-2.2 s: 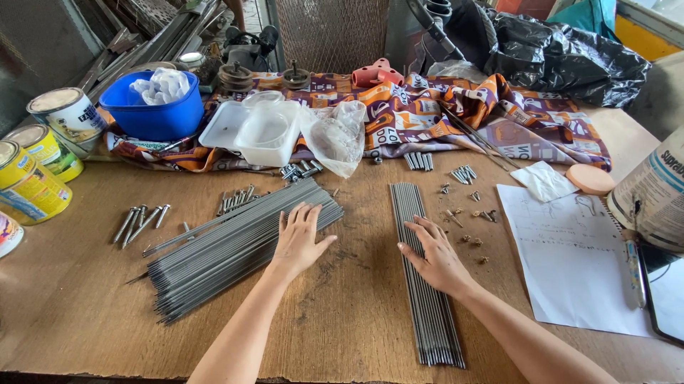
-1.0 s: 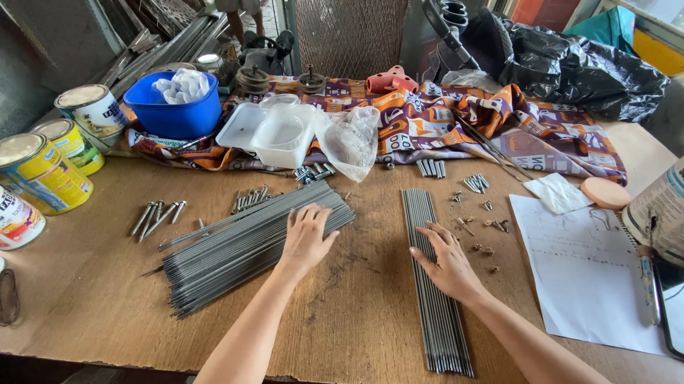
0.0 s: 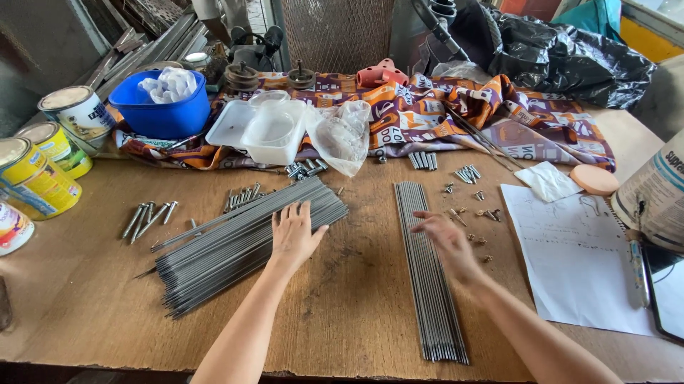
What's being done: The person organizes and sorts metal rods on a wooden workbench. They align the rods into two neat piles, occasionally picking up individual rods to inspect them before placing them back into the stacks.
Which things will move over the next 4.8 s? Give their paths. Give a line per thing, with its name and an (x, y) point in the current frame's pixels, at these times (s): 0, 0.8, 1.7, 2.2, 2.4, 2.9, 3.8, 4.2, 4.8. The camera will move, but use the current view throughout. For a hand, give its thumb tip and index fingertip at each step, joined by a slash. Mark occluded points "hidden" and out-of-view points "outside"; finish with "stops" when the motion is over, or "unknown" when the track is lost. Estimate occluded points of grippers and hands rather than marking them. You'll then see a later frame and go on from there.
left hand: (325, 226)/(307, 206) (306, 218)/(307, 213) (313, 223)/(309, 221) stops
right hand: (427, 225)/(411, 235) (397, 259)/(398, 227) (403, 253)/(395, 236) stops

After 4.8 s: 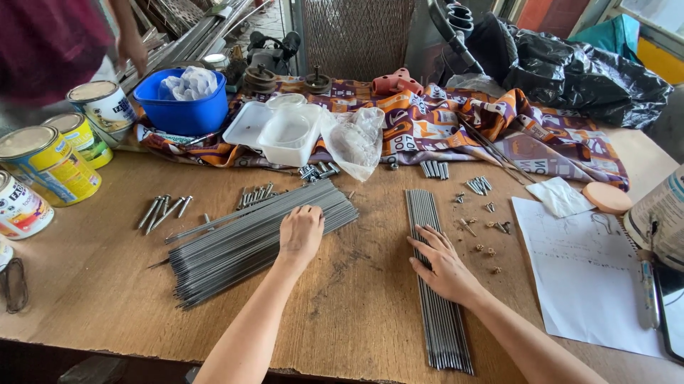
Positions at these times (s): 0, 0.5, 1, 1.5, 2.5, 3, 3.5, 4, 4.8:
left hand: (322, 222)/(319, 222) (321, 221)/(319, 221) (313, 192)/(290, 161) (306, 198)/(267, 168) (318, 203)/(288, 172) (320, 207)/(296, 176) (320, 207)/(297, 176) (319, 207)/(298, 173) (314, 221)/(293, 212)

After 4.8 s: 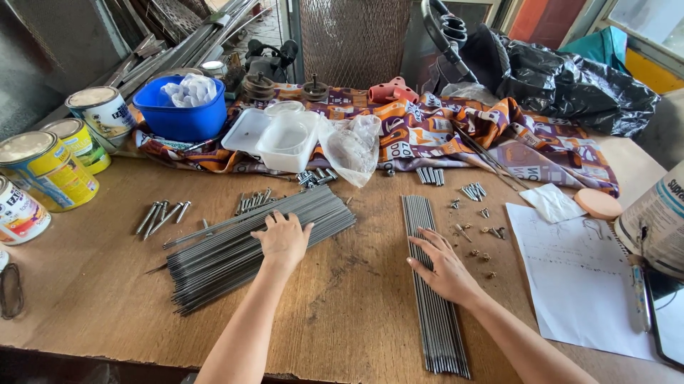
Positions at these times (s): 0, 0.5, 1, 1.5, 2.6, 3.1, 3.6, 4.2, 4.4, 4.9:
thin gray metal rod: hidden (279, 287) (284, 297) (278, 296) (327, 284) (355, 250) (357, 262) (396, 291) (429, 282) (429, 280)
left hand: (312, 226)/(291, 217) (310, 232)/(299, 233) (354, 266)/(340, 259) (340, 262)/(333, 262) (371, 278)/(373, 265) (354, 256)/(359, 258) (375, 256)/(374, 257) (406, 299)/(398, 292) (389, 274)/(389, 270) (301, 234)/(299, 235)
right hand: (409, 261)/(407, 240) (417, 254)/(420, 226) (419, 251)/(420, 227) (418, 253)/(419, 230) (410, 260)/(401, 256) (445, 225)/(449, 211) (416, 248)/(414, 240) (401, 255)/(403, 275) (415, 256)/(418, 272) (426, 255)/(437, 269)

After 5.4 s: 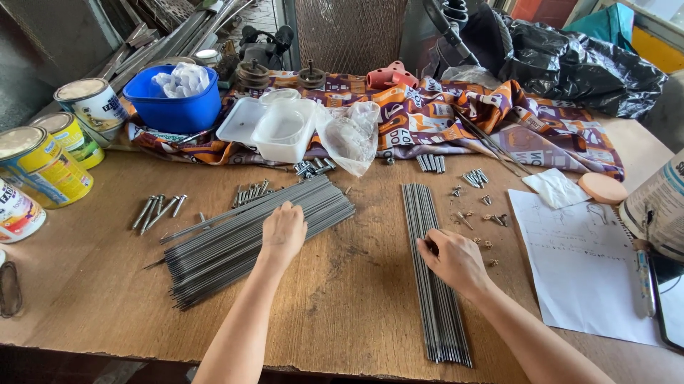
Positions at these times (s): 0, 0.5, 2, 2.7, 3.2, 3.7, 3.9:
thin gray metal rod: hidden (265, 222) (389, 254) (429, 269) hidden hidden hidden
thin gray metal rod: hidden hidden hidden hidden hidden (292, 220) (282, 198)
left hand: (303, 227)/(298, 227) (304, 206)/(300, 209) (381, 220)/(383, 215) (294, 221)/(295, 220) (291, 212)/(282, 213) (316, 212)/(313, 207) (277, 192)/(267, 178)
right hand: (420, 245)/(428, 252) (414, 252)/(423, 252) (389, 275)/(392, 286) (423, 249)/(436, 268) (414, 250)/(426, 260) (406, 252)/(405, 261) (406, 258)/(405, 263)

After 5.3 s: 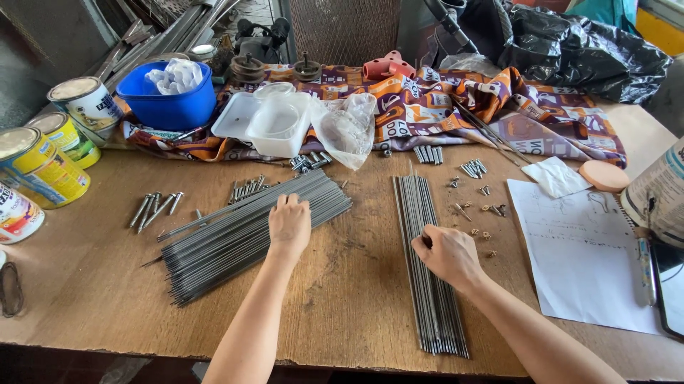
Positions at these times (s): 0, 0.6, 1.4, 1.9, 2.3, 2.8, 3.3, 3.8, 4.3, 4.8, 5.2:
thin gray metal rod: hidden hidden (305, 217) (370, 240) (428, 225) (429, 257) hidden hidden hidden hidden hidden
thin gray metal rod: hidden hidden hidden hidden hidden hidden hidden (245, 206) (232, 202) (291, 196) (315, 221)
left hand: (306, 215)/(305, 213) (304, 214)/(305, 212) (345, 206)/(349, 194) (357, 231)/(340, 218) (341, 185)/(339, 166) (290, 203)/(283, 194) (289, 202)/(284, 196) (281, 198)/(283, 194) (266, 180)/(273, 170) (319, 189)/(335, 175) (341, 209)/(358, 191)
right hand: (419, 239)/(431, 253) (417, 241)/(431, 255) (403, 247)/(405, 254) (379, 275)/(377, 252) (418, 248)/(426, 262) (418, 260)/(440, 277) (411, 250)/(429, 263) (409, 246)/(416, 248) (404, 245)/(407, 234) stops

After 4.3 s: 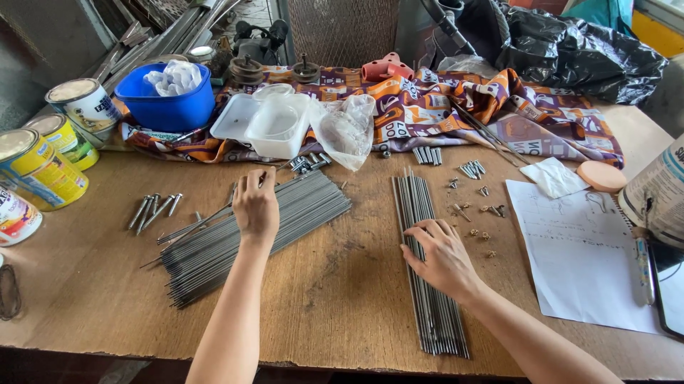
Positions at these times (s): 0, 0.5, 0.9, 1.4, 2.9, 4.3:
thin gray metal rod: (232, 204) (292, 197) (315, 223) (301, 257) hidden (389, 262)
left hand: (266, 181)/(273, 172) (319, 190)/(336, 176) (341, 211)/(358, 192) (351, 228)/(366, 217) (340, 220)/(318, 188) (352, 222)/(348, 207)
right hand: (405, 246)/(408, 236) (405, 248)/(407, 239) (405, 248)/(406, 241) (405, 249)/(409, 236) (400, 247)/(406, 222) (410, 245)/(408, 226)

